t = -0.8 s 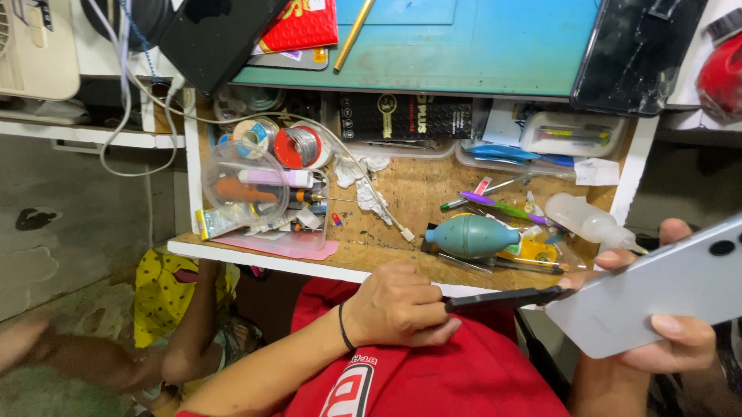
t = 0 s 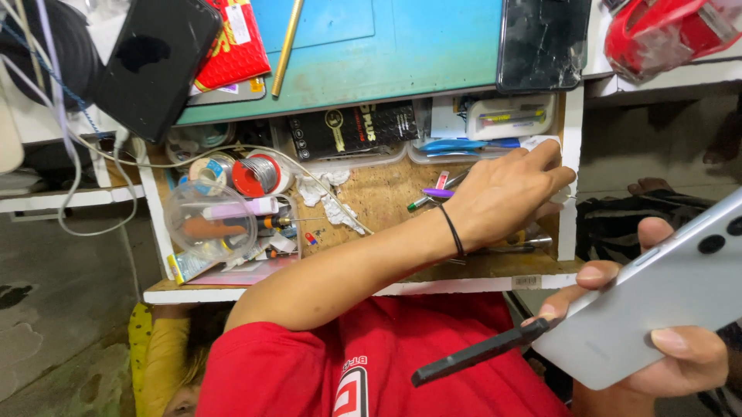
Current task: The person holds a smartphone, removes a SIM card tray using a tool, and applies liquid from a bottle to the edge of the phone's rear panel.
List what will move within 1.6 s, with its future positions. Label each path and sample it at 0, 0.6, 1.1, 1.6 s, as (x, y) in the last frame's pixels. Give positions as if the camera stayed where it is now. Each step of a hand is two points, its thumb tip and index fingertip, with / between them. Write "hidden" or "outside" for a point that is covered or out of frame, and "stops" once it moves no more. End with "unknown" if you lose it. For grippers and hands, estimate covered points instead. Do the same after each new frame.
silver smartphone: (655, 295) (574, 71) (533, 78) (532, 84)
black-handled pry tool: (481, 352) (366, 103) (354, 112) (348, 122)
translucent needle-tip squeeze bottle: (362, 217) (173, 236) (368, 211) (361, 219)
left hand: (555, 208)/(551, 185) (173, 254)/(124, 211) (396, 230)/(381, 173) (389, 227)/(376, 193)
right hand: (661, 332)/(645, 225) (548, 126)/(535, 1) (512, 127)/(497, 23) (507, 135)/(490, 28)

